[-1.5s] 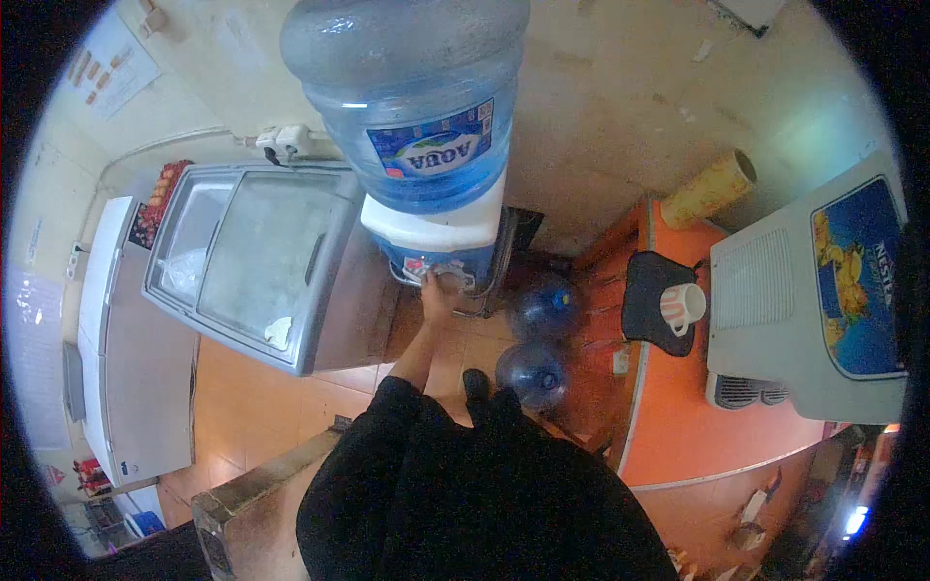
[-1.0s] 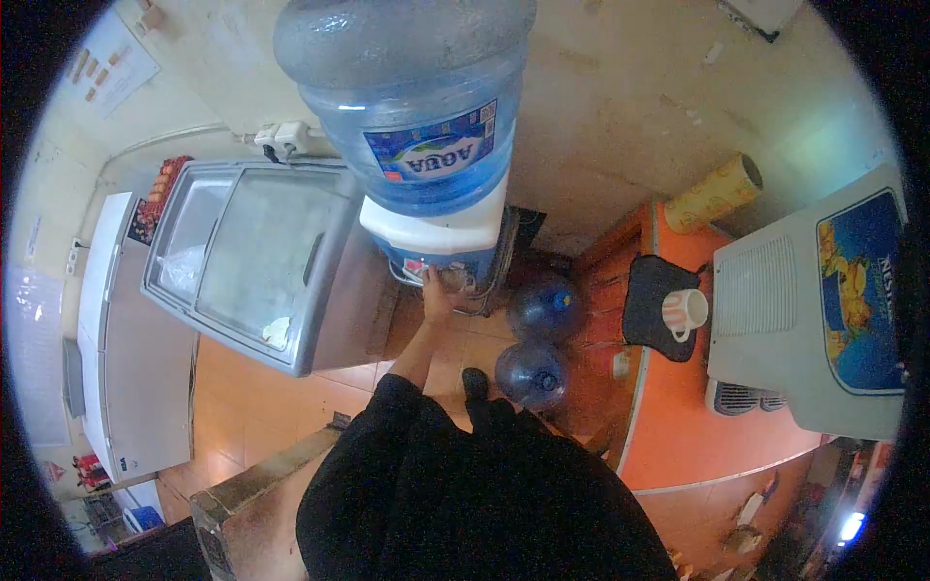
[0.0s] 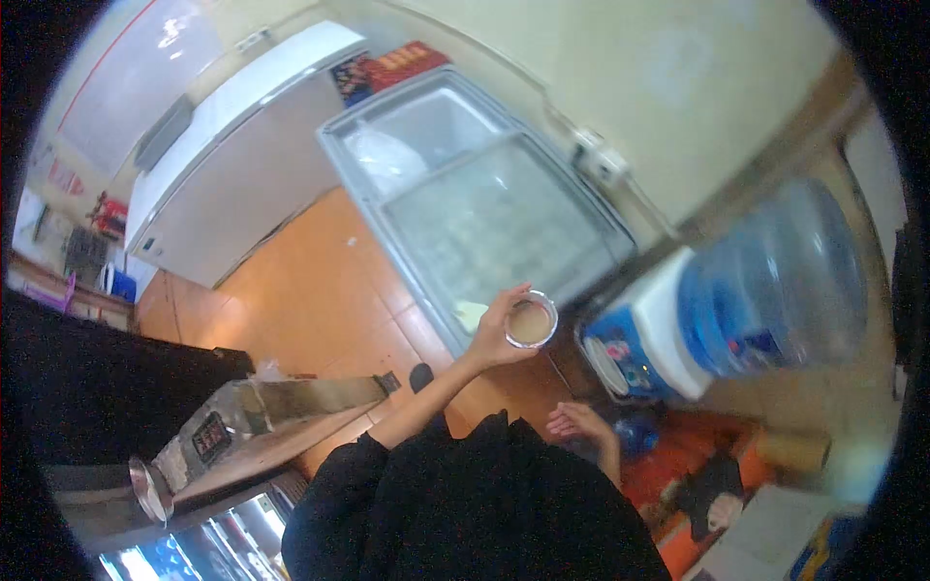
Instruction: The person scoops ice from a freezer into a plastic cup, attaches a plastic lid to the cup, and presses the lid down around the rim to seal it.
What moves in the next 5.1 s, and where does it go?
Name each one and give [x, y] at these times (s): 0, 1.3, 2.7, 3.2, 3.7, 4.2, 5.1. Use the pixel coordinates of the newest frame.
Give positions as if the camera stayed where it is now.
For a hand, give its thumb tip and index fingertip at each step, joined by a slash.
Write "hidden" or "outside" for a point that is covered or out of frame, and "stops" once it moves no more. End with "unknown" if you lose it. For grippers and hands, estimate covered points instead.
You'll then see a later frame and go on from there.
plastic cup with red print and milky drink: [530, 321] [320, 88] [371, 87] stops
metal ice scoop: hidden [417, 133] [459, 181] [464, 174] [458, 172] [455, 178] [460, 167]
left hand: [538, 343]/[527, 288] [326, 94]/[311, 78] [373, 84]/[363, 70] stops
right hand: [559, 405]/[551, 415] [416, 156]/[412, 164] [461, 196]/[463, 199] [467, 189]/[472, 188] [463, 183]/[469, 183] [467, 189]/[470, 189] [465, 179]/[468, 178]

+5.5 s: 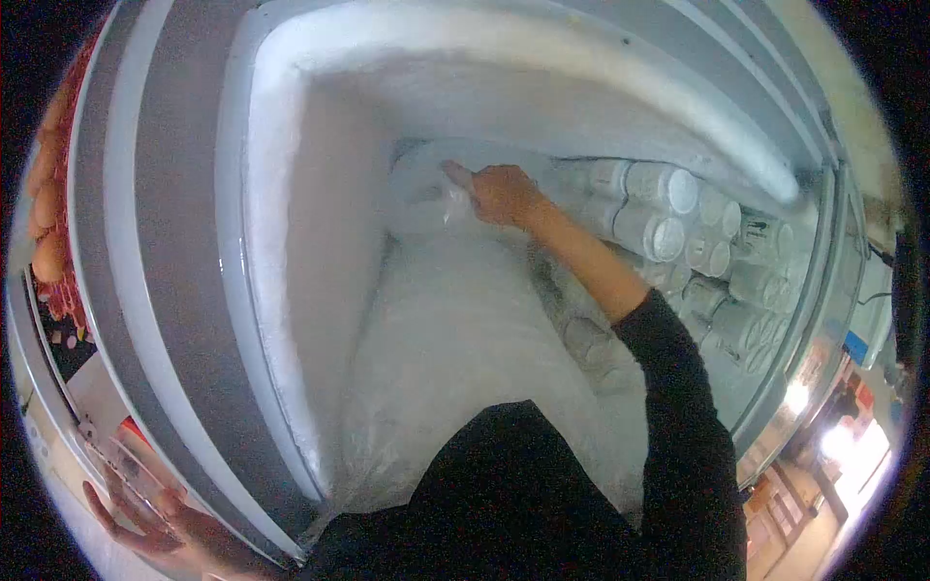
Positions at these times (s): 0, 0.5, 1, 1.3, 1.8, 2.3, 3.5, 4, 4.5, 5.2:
metal ice scoop: [448, 196] [473, 219] [445, 195] [445, 196] [475, 221] [436, 168] [445, 204] [434, 212] [430, 213] [456, 213]
right hand: [477, 197]/[453, 170] [512, 210]/[483, 192] [481, 210]/[461, 188] [487, 218]/[471, 188] [506, 224]/[493, 202] [467, 184]/[458, 160] [477, 209]/[477, 208] [457, 214]/[463, 206] [450, 216]/[459, 209] [447, 215]/[452, 204]

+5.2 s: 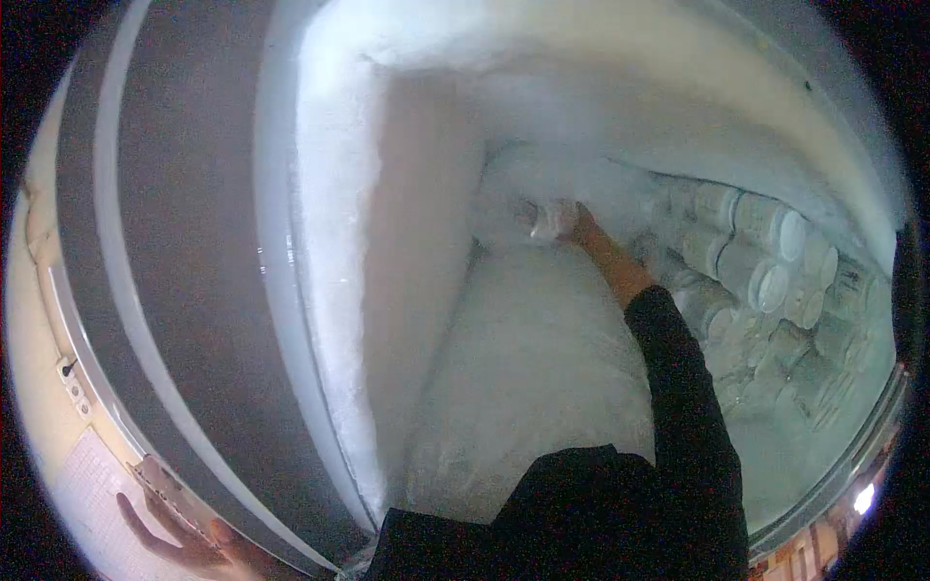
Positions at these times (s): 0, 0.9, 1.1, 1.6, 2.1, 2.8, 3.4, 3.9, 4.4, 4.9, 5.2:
plastic cup with red print and milky drink: [177, 501] [172, 561] [173, 576] hidden hidden outside outside hidden [149, 501] [149, 465] [151, 472]
metal ice scoop: [548, 219] [599, 254] [633, 261] [783, 451] hidden hidden hidden [717, 381] [544, 219] [524, 222] [520, 222]
left hand: [194, 512]/[121, 490] [198, 547]/[121, 555] [189, 559]/[122, 567] unknown
right hand: [539, 222]/[543, 209] [634, 271]/[635, 276] [661, 287]/[653, 297] [798, 498]/[760, 487] unknown

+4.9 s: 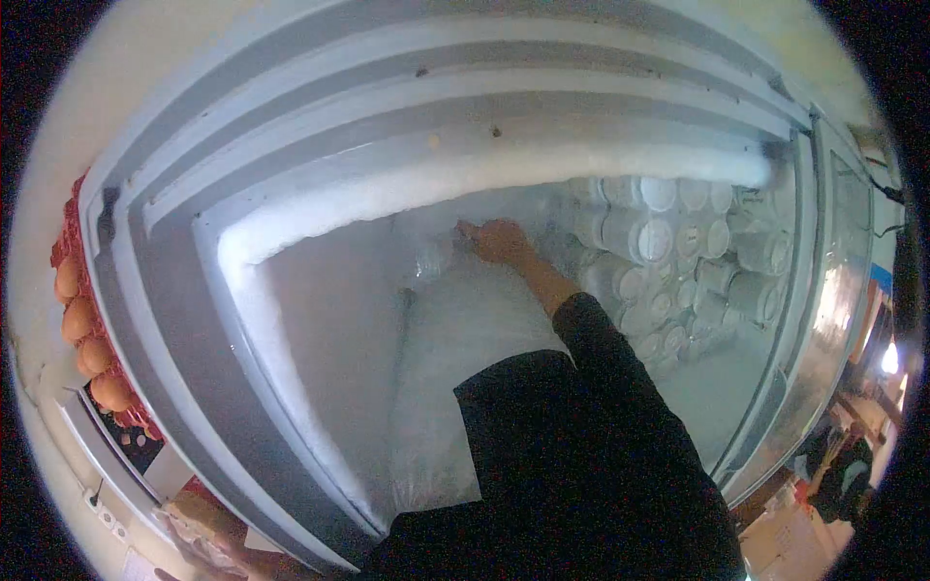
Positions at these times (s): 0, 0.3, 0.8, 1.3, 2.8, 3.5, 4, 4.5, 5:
plastic cup with red print and milky drink: [201, 520] [203, 523] [209, 526] [198, 517] [201, 532] outside outside outside outside
metal ice scoop: [436, 259] [434, 259] [428, 261] [426, 257] [471, 294] outside hidden hidden hidden
left hand: [205, 533]/[154, 544] [204, 540]/[157, 519] [218, 518]/[160, 514] [219, 499]/[156, 507] [340, 530]/[183, 529] unknown
right hand: [481, 249]/[461, 223] [470, 247]/[461, 227] [464, 251]/[466, 232] [450, 256]/[448, 241] [508, 332]/[515, 331] outside/[699, 554] unknown

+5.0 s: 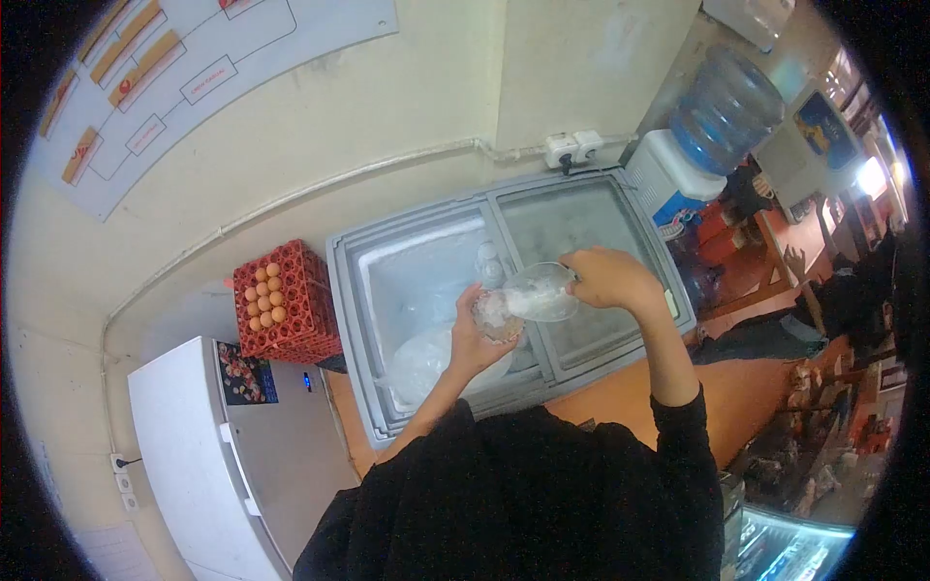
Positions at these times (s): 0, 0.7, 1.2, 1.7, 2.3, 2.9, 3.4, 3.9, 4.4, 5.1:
plastic cup with red print and milky drink: [497, 314] [524, 271] [549, 204] stops
metal ice scoop: [542, 293] [610, 249] [605, 252] [443, 281] hidden hidden hidden hidden [438, 327] [431, 310]
left hand: [520, 334]/[476, 284] [541, 285]/[516, 241] [566, 215]/[539, 180] [430, 316]/[418, 308] [410, 318]/[401, 317] [407, 302]/[411, 299] [408, 294]/[412, 294] [401, 301]/[402, 301] [411, 306]/[411, 300] [414, 307]/[406, 284]
right hand: [574, 291]/[567, 270] [635, 267]/[633, 248] [626, 265]/[625, 251] [449, 284]/[454, 264] [438, 321]/[436, 311] [433, 324]/[436, 324] [442, 325]/[444, 326] [438, 329]/[442, 329] [448, 322]/[455, 323] [447, 308]/[451, 306]

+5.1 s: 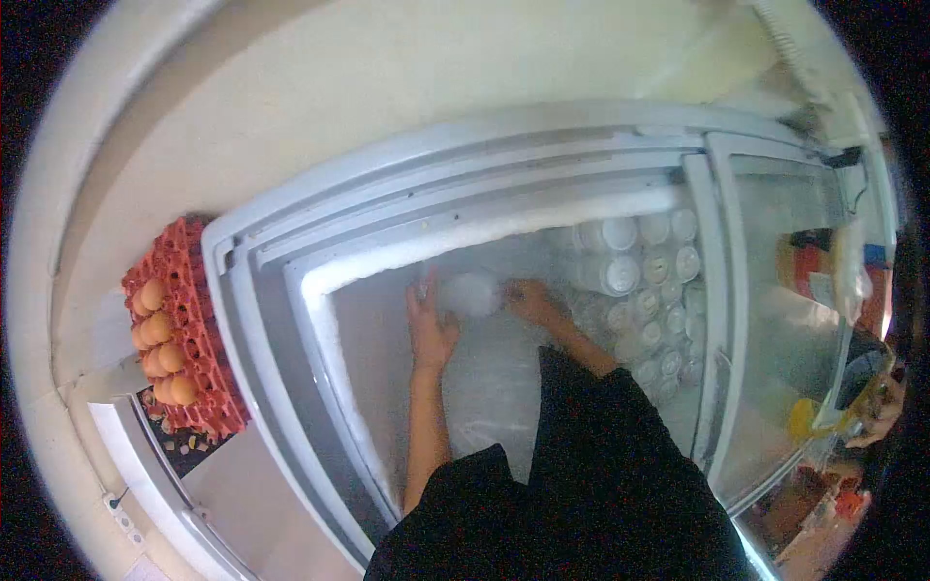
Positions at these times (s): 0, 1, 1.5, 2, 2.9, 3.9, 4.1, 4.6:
metal ice scoop: [474, 295] [713, 541] [827, 514] [825, 477] [830, 470] [831, 458] stops
left hand: [447, 314]/[431, 269] outside [784, 511]/[827, 479] [798, 497]/[855, 439] [801, 483]/[850, 424] [821, 503]/[873, 442] [837, 470]/[855, 441] [844, 462]/[853, 452]
right hand: [503, 297]/[508, 287] [739, 550]/[736, 524] [818, 541]/[808, 540] [820, 501]/[808, 507] [825, 493]/[814, 492] [829, 482]/[818, 485] stops

